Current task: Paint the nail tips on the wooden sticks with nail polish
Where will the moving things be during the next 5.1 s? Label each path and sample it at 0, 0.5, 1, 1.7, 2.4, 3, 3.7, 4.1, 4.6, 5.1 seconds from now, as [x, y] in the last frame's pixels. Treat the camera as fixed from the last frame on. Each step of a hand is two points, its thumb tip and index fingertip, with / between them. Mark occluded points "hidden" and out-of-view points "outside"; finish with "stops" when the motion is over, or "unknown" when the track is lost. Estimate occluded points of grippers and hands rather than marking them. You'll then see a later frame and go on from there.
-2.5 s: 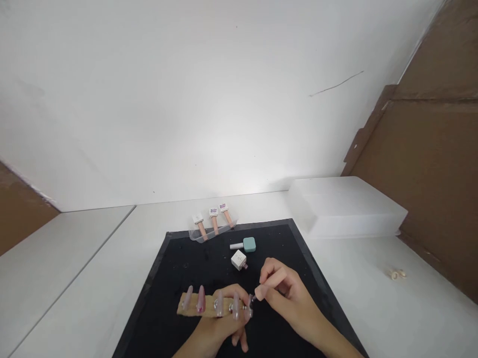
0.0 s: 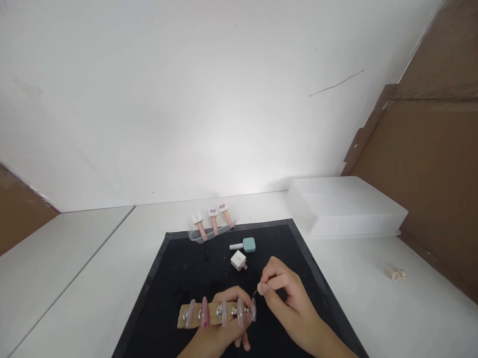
pink-handled nail polish brush: [270, 285] [268, 295] [271, 281] [271, 280] [272, 281] [271, 282] [271, 287] [270, 280] [267, 286] [270, 280]
left hand: [256, 313]/[250, 313] [261, 313]/[253, 309] [256, 315]/[251, 313] [253, 314]/[246, 314] [253, 314]/[248, 317] [255, 315]/[247, 316] [257, 316]/[250, 315] [257, 318]/[250, 317] [256, 317]/[249, 315] [253, 323]/[250, 316]
right hand: [263, 282]/[271, 301] [260, 296]/[274, 312] [266, 278]/[274, 299] [265, 276]/[273, 298] [266, 273]/[274, 297] [265, 274]/[274, 299] [261, 280]/[276, 305] [261, 274]/[273, 294] [257, 283]/[271, 302] [265, 277]/[270, 293]

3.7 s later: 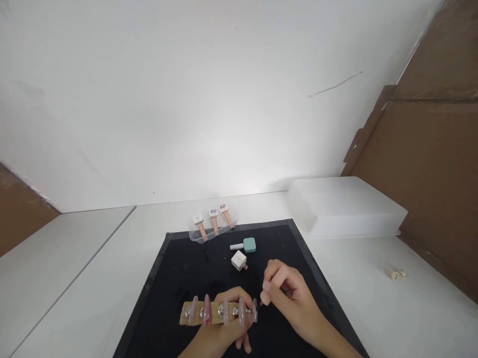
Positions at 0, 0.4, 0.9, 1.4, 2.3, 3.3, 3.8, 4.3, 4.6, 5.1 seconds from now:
left hand: [258, 314]/[251, 314] [258, 317]/[251, 316] [257, 315]/[250, 314] [254, 322]/[251, 315] [251, 307]/[246, 301] [252, 310]/[245, 302] [253, 311]/[246, 304] [253, 308]/[246, 301] [252, 309]/[245, 301] [253, 305]/[246, 300]
right hand: [262, 279]/[277, 304] [262, 273]/[273, 293] [258, 282]/[271, 301] [265, 276]/[271, 292] [266, 288]/[268, 310] [268, 280]/[265, 302] [266, 283]/[264, 305] [262, 285]/[263, 310] [268, 276]/[265, 297] [262, 281]/[263, 304]

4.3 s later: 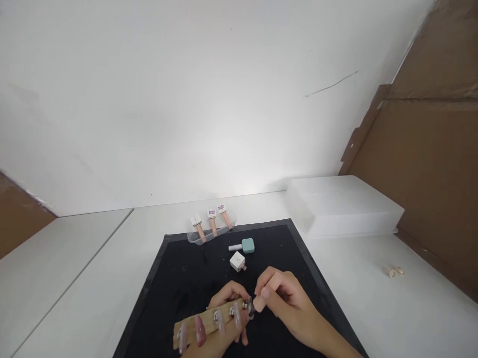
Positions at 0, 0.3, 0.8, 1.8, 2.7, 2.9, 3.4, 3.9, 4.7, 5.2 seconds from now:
pink-handled nail polish brush: [267, 292] [270, 283] [267, 290] [267, 286] [268, 283] [268, 292] [266, 295] [267, 290] [269, 287] [266, 292]
right hand: [260, 286]/[262, 312] [267, 277]/[264, 299] [260, 283]/[262, 305] [261, 280]/[263, 305] [265, 276]/[262, 299] [260, 284]/[262, 312] [257, 288]/[262, 317] [261, 280]/[263, 308] [265, 276]/[262, 302] [260, 284]/[262, 309]

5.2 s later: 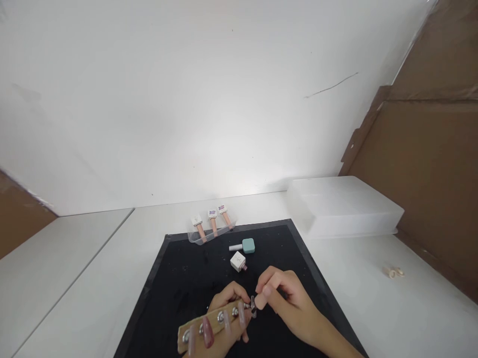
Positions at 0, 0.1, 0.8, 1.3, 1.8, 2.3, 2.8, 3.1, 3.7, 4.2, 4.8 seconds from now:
wooden holder with five nail tips: [215, 321] [216, 321] [214, 323] [213, 323] [212, 323] [212, 321] [207, 313] [207, 304] [217, 304] stops
pink-handled nail polish brush: [267, 291] [266, 290] [268, 280] [270, 277] [270, 277] [269, 276] [267, 271] [267, 278] [267, 292] [261, 307] [264, 300]
left hand: [254, 309]/[247, 306] [254, 309]/[247, 307] [252, 310]/[246, 307] [252, 311]/[245, 308] [252, 311]/[245, 309] [250, 314]/[244, 309] [249, 310]/[241, 307] [243, 305]/[238, 303] [230, 326]/[234, 313] [229, 331]/[234, 316] [232, 328]/[235, 317]
right hand: [261, 284]/[262, 309] [260, 284]/[260, 308] [267, 273]/[262, 293] [269, 269]/[264, 291] [269, 266]/[265, 290] [268, 264]/[263, 288] [268, 268]/[256, 279] [265, 285]/[256, 287] [257, 303]/[259, 294] [252, 324]/[252, 308] [255, 310]/[256, 303]

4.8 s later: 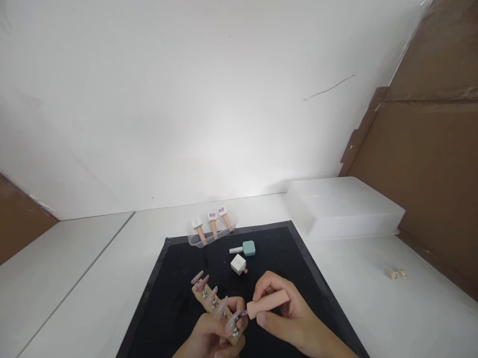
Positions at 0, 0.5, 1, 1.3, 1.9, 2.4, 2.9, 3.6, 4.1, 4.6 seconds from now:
wooden holder with five nail tips: [217, 309] [215, 311] [220, 320] [227, 323] [231, 314] [240, 314] [252, 318] [247, 323] [230, 319] [233, 313]
pink-handled nail polish brush: [264, 304] [270, 295] [272, 286] [272, 280] [272, 279] [270, 279] [276, 272] [275, 275] [272, 287] [263, 307]
left hand: [233, 333]/[236, 323] [232, 336]/[236, 326] [256, 332]/[254, 318] [254, 338]/[259, 313] [253, 312]/[243, 309] [254, 313]/[248, 308] [257, 326]/[255, 312] [241, 310]/[250, 312] [230, 286]/[239, 322] [233, 277]/[242, 314]
right hand: [255, 315]/[257, 308] [257, 302]/[262, 303] [260, 291]/[267, 292] [260, 280]/[264, 285] [259, 279]/[266, 284] [258, 281]/[263, 284] [264, 271]/[266, 276] [275, 264]/[266, 285] [273, 272]/[262, 298] [260, 305]/[248, 316]

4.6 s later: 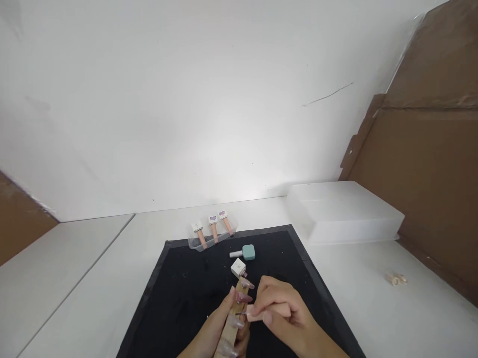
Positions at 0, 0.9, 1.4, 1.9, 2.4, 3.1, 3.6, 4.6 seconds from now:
left hand: [234, 281]/[243, 319] [235, 283]/[244, 317] [230, 283]/[239, 317] [238, 284]/[247, 316] [234, 284]/[243, 316] [237, 284]/[245, 314] [236, 282]/[247, 310] [236, 283]/[247, 314]
right hand: [261, 310]/[249, 321] [255, 317]/[247, 336] [261, 309]/[258, 340] [262, 318]/[247, 331] [261, 306]/[261, 339] [258, 318]/[248, 334] [256, 313]/[263, 340] [264, 303]/[258, 329]

